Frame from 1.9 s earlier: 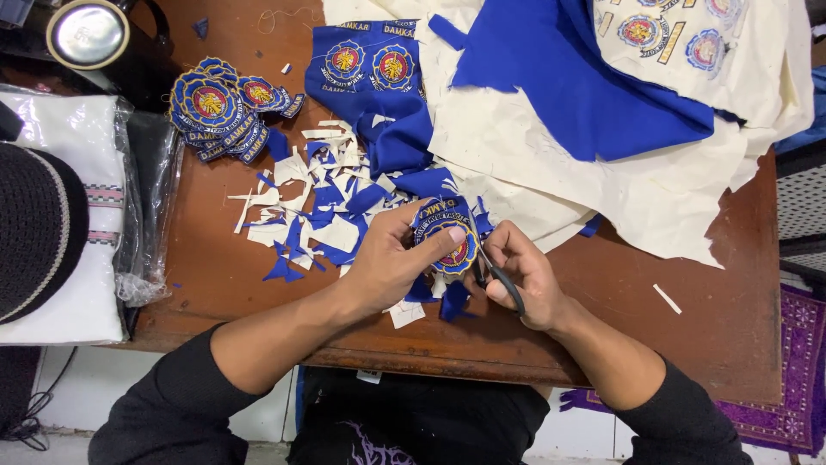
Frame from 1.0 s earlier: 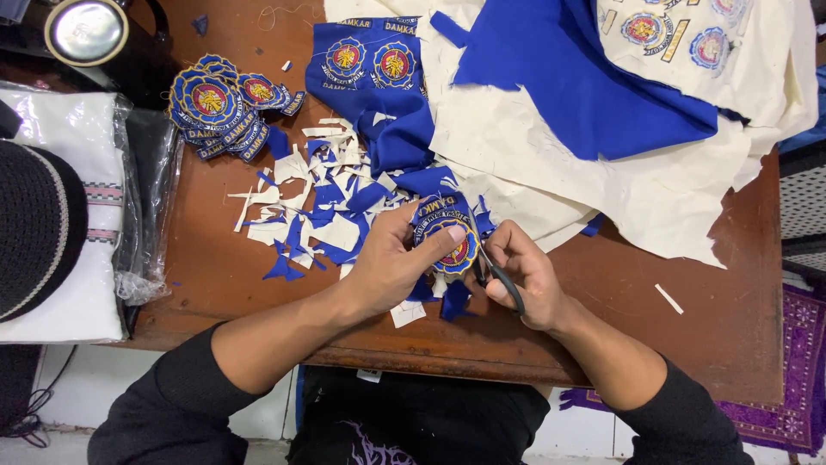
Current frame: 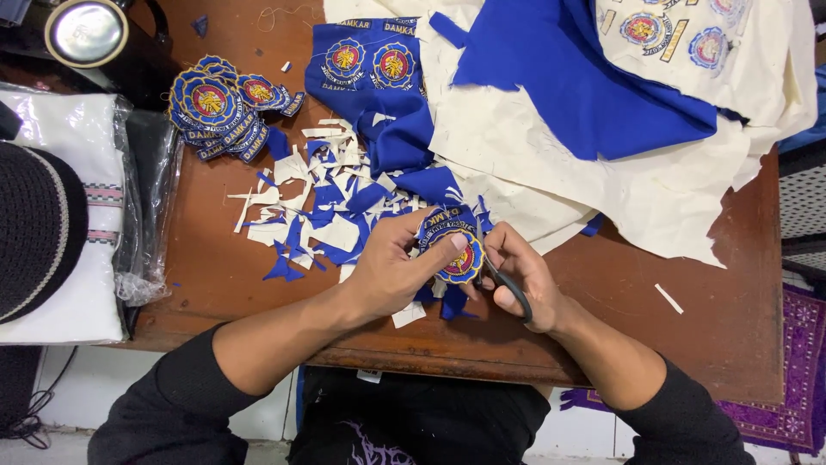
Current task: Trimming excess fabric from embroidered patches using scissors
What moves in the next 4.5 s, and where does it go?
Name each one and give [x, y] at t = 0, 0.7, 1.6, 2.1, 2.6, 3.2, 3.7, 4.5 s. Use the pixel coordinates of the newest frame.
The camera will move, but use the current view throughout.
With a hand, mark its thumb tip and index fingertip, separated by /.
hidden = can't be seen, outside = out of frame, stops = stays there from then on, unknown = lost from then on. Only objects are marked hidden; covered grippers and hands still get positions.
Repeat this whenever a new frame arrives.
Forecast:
left hand: [461, 238]/[469, 237] [458, 239]/[462, 250] [453, 238]/[459, 243] [454, 236]/[460, 237] [455, 236]/[459, 238] [451, 225]/[457, 223] [456, 231]/[460, 231] [457, 232]/[459, 240]
right hand: [498, 300]/[490, 267] [497, 299]/[491, 267] [482, 297]/[492, 269] stops

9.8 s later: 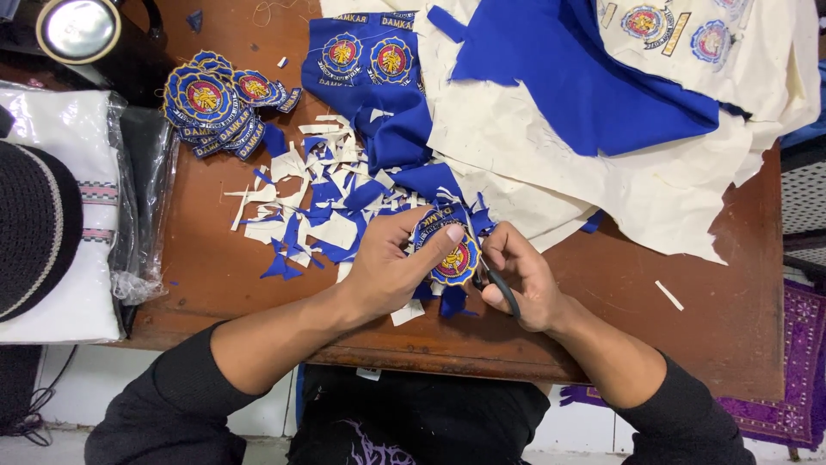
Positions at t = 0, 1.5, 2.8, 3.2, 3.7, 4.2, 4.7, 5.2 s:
blue embroidered patch: [447, 244] [449, 245] [442, 240] [440, 238] [427, 227] [422, 204] [434, 212] [440, 221]
black-handled scissors: [485, 265] [486, 266] [482, 263] [479, 262] [474, 259] [500, 249] [499, 248] [522, 232]
left hand: [451, 231]/[459, 244] [454, 232]/[464, 240] [454, 227]/[462, 233] [451, 225]/[459, 229] [442, 212]/[449, 211] [424, 187]/[437, 196] [442, 198]/[456, 195] [442, 211]/[455, 208]
right hand: [483, 292]/[495, 265] [479, 291]/[495, 263] [479, 296]/[495, 271] [477, 291]/[497, 270] [473, 300]/[496, 278] [500, 278]/[518, 261] [500, 277]/[516, 261] [494, 258]/[529, 247]

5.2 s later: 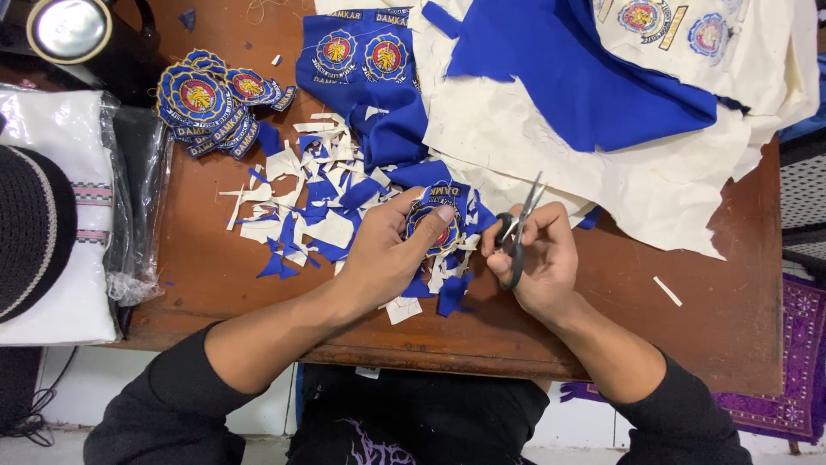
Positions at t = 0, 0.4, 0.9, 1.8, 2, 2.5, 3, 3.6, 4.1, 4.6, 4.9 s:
blue embroidered patch: [436, 218] [441, 224] [442, 227] [445, 232] [448, 231] [443, 226] [433, 215] [448, 240] [454, 231] [453, 240] [454, 242]
black-handled scissors: [519, 229] [526, 237] [501, 231] [491, 236] [493, 235] [498, 227] [524, 218] [520, 210] [523, 214] [518, 217] [518, 219]
left hand: [438, 209]/[451, 205] [444, 214]/[455, 222] [452, 212]/[458, 225] [469, 222]/[461, 234] [469, 228]/[466, 236] [462, 224]/[461, 233] [448, 218]/[450, 220] [457, 235]/[462, 248] [479, 233]/[474, 250] [483, 252]/[473, 264] [474, 251]/[477, 258]
right hand: [490, 255]/[525, 244] [473, 241]/[525, 235] [463, 246]/[499, 236] [462, 249]/[494, 242] [467, 246]/[499, 239] [467, 246]/[496, 239] [490, 245]/[519, 222] [485, 230]/[519, 218] [495, 227]/[530, 224] [486, 235]/[521, 225] [486, 239]/[522, 229]

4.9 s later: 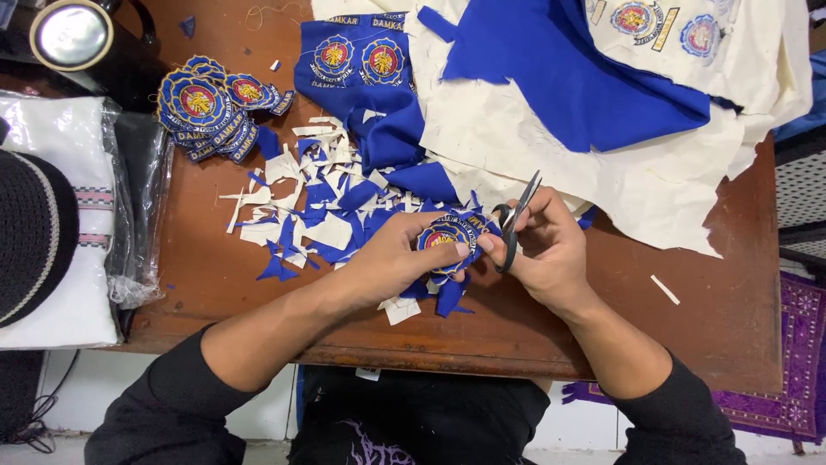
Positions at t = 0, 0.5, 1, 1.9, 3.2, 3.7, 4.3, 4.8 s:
blue embroidered patch: [452, 242] [433, 205] [423, 203] [428, 214] stops
black-handled scissors: [515, 218] [508, 216] [481, 245] [477, 252] [472, 252] stops
left hand: [472, 251]/[474, 257] [444, 210]/[445, 198] [439, 204]/[433, 196] [453, 223]/[451, 217] [446, 220]/[446, 208] stops
right hand: [483, 239]/[519, 228] [497, 234]/[510, 208] [465, 269]/[456, 229] [476, 271]/[449, 231] [472, 276]/[449, 237] stops

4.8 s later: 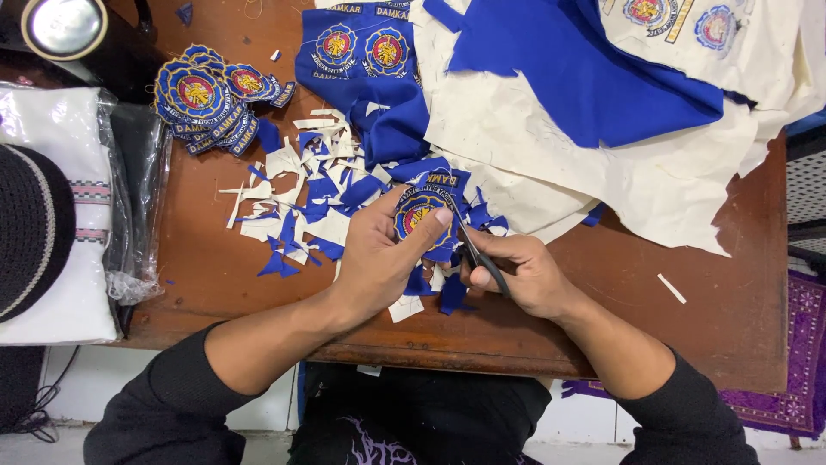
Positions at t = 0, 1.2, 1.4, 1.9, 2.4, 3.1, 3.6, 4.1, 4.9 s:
blue embroidered patch: [427, 209] [450, 227] [445, 231] [422, 211] [430, 216] stops
black-handled scissors: [472, 248] [525, 221] [505, 235] [512, 217] [508, 214] [480, 234] [476, 242] stops
left hand: [446, 217]/[446, 207] [466, 225]/[470, 216] [462, 221]/[463, 222] [428, 199]/[435, 193] [444, 206]/[444, 195] [442, 202]/[438, 191] [444, 207]/[441, 197] stops
right hand: [470, 275]/[451, 232] [477, 231]/[499, 200] [469, 249]/[483, 226] [468, 231]/[483, 204] [476, 228]/[488, 203] [466, 261]/[472, 220] [468, 269]/[456, 232] [469, 265]/[452, 238] [468, 261]/[453, 235]

